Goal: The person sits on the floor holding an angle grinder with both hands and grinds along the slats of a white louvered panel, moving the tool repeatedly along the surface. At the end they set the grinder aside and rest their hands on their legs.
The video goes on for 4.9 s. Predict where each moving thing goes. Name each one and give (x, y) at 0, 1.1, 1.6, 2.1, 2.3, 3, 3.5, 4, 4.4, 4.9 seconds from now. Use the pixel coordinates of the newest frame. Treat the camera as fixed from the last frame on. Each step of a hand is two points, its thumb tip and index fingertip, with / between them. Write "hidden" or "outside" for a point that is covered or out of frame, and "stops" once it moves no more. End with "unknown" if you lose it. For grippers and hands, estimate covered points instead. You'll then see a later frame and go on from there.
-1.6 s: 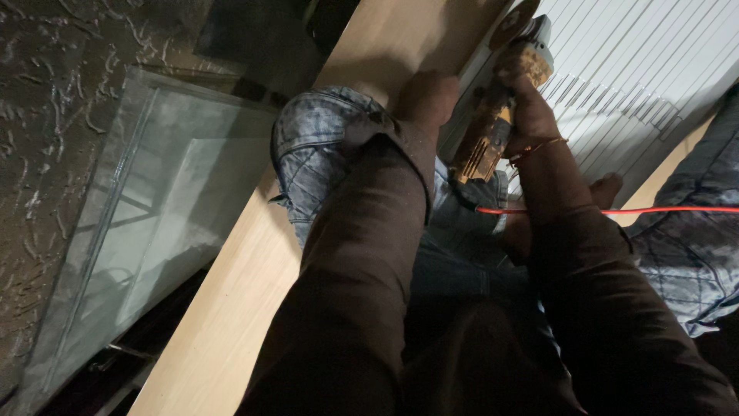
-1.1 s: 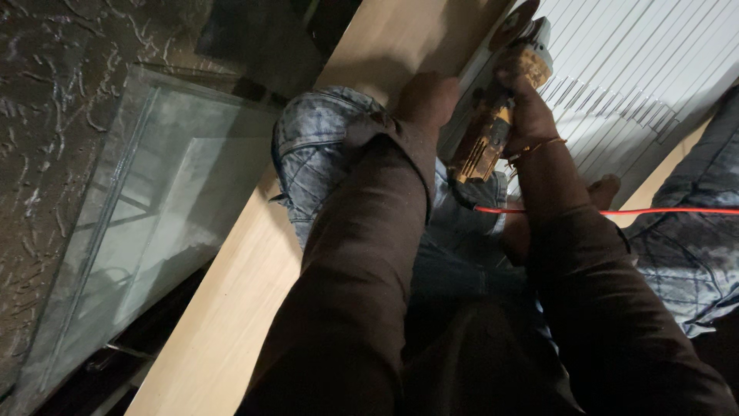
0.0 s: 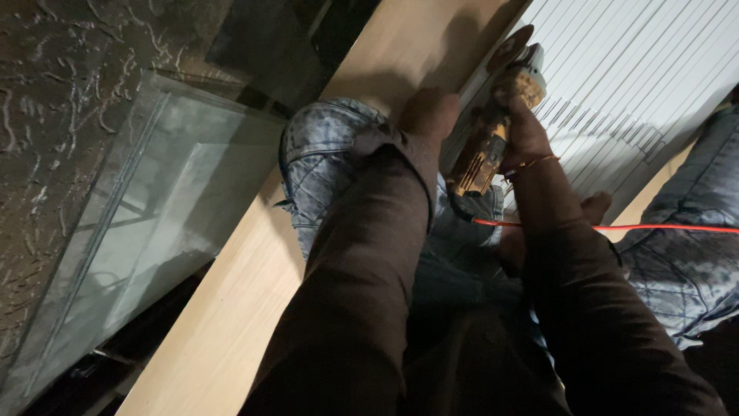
yellow corded angle grinder: (500, 120) (501, 120) (504, 117) (513, 113) (525, 111) (511, 127) stops
left hand: (448, 108)/(448, 110) (452, 106)/(451, 110) (453, 108)/(452, 111) (458, 99)/(454, 103) (460, 99)/(457, 103) (456, 104)/(455, 107) (457, 103)/(457, 106) (457, 103)/(455, 106) (456, 103)/(454, 108) (452, 109)/(452, 111)
right hand: (501, 95)/(485, 94) (503, 95)/(487, 93) (508, 92)/(492, 88) (519, 88)/(501, 87) (531, 90)/(516, 85) (515, 106)/(502, 99) (515, 105)/(505, 95) (514, 103)/(497, 102) stops

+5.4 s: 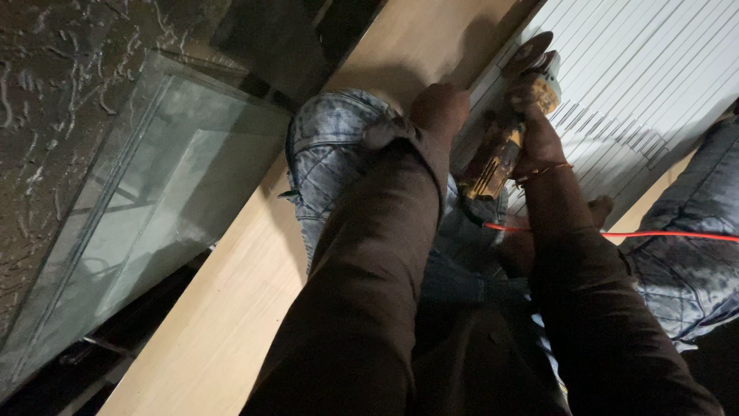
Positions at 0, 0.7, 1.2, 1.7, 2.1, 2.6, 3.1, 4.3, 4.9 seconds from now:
yellow corded angle grinder: (514, 124) (542, 124) (542, 137) (514, 128) (510, 126) (514, 131) (519, 127) (525, 125) (526, 124)
left hand: (456, 106)/(451, 108) (456, 106)/(459, 106) (438, 110)/(437, 114) (442, 121)/(429, 103) (440, 121)/(435, 111) (442, 106)/(442, 110) (453, 101)/(453, 103) (457, 95)/(454, 100) (457, 102)/(455, 103)
right hand: (517, 101)/(500, 97) (552, 100)/(521, 104) (544, 124)/(536, 111) (512, 110)/(499, 113) (514, 108)/(498, 116) (517, 110)/(505, 115) (523, 111)/(509, 109) (526, 106)/(513, 101) (526, 104)/(512, 100)

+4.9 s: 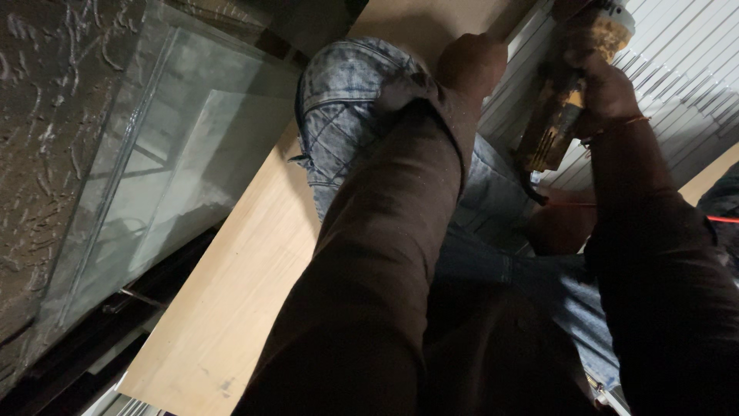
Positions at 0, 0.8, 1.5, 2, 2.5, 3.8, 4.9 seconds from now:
yellow corded angle grinder: (573, 83) (572, 83) (594, 93) (582, 95) (579, 90) (583, 85) (581, 84)
left hand: (493, 58)/(491, 58) (495, 53)/(494, 56) (497, 45)/(488, 54) (480, 97)/(478, 67) (482, 99)/(474, 69) (488, 93)/(482, 66) (486, 96)/(484, 68)
right hand: (575, 59)/(558, 54) (572, 60)/(552, 71) (614, 66)/(587, 56) (577, 68)/(560, 64) (584, 72)/(567, 71) (589, 56)/(567, 59) (589, 58)/(575, 59)

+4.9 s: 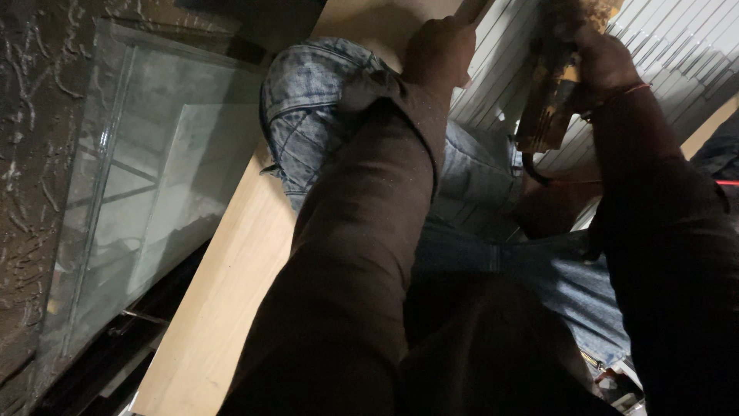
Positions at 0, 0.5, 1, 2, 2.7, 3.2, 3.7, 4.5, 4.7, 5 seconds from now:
yellow corded angle grinder: (561, 58) (560, 56) (575, 76) (564, 77) (562, 72) (562, 70) (562, 71) (560, 68) (577, 70) (574, 85)
left hand: (466, 80)/(461, 52) (466, 83)/(462, 55) (466, 90)/(450, 58) (464, 95)/(447, 64) (467, 91)/(454, 57) (463, 89)/(447, 61) (465, 88)/(451, 55) (461, 90)/(450, 53) (461, 79)/(451, 50) (534, 93)/(502, 51)
right hand: (566, 30)/(553, 33) (537, 83)/(541, 32) (582, 41)/(562, 54) (547, 65)/(545, 65) (540, 81)/(545, 54) (524, 77)/(523, 48) (567, 35)/(555, 47) (565, 15)/(553, 47) (592, 13)/(560, 21) (582, 49)/(557, 52)

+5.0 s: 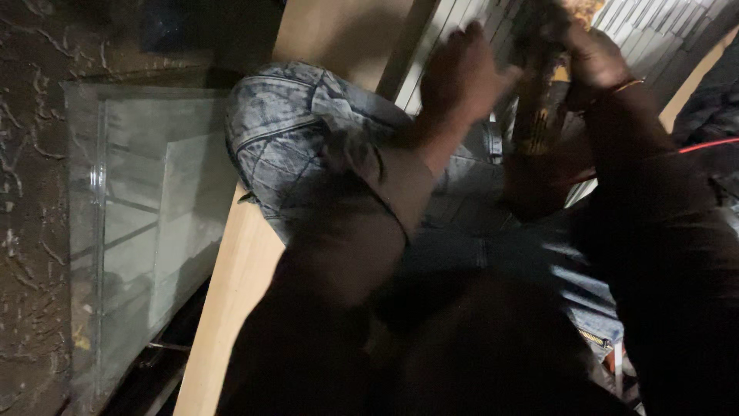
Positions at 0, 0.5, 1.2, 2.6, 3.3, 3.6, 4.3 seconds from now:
left hand: (509, 75)/(470, 38) (555, 118)/(528, 89) (557, 121)/(521, 100) (559, 114)/(520, 93) (557, 112)/(520, 94) (559, 112)/(524, 92) (567, 116)/(528, 84)
right hand: (548, 23)/(525, 30) (537, 21)/(522, 28) (521, 38)/(509, 29) (538, 19)/(511, 30) (536, 12)/(523, 24) (533, 21)/(518, 21) (560, 28)/(530, 14)

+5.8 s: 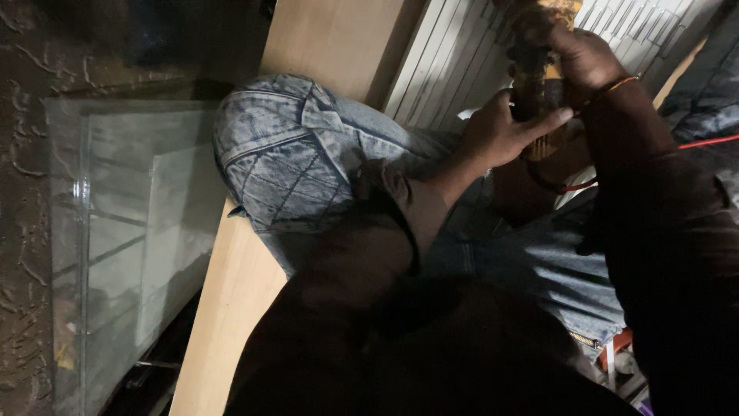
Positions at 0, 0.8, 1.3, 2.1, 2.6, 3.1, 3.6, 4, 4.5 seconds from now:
yellow corded angle grinder: (542, 64) (540, 58) (555, 91) (541, 91) (541, 87) (546, 82) stops
left hand: (562, 120)/(522, 102) (561, 115)/(526, 103) (578, 156)/(536, 125) (563, 150)/(520, 119) (566, 146)/(518, 113) (568, 141)/(521, 112) (570, 137)/(523, 108) stops
right hand: (537, 30)/(519, 31) (535, 26)/(519, 22) (557, 67)/(537, 65) (535, 67)/(519, 68) (543, 69)/(523, 63) (548, 60)/(533, 62) (547, 60)/(532, 57) (550, 57)/(536, 57) (547, 58)/(543, 63)

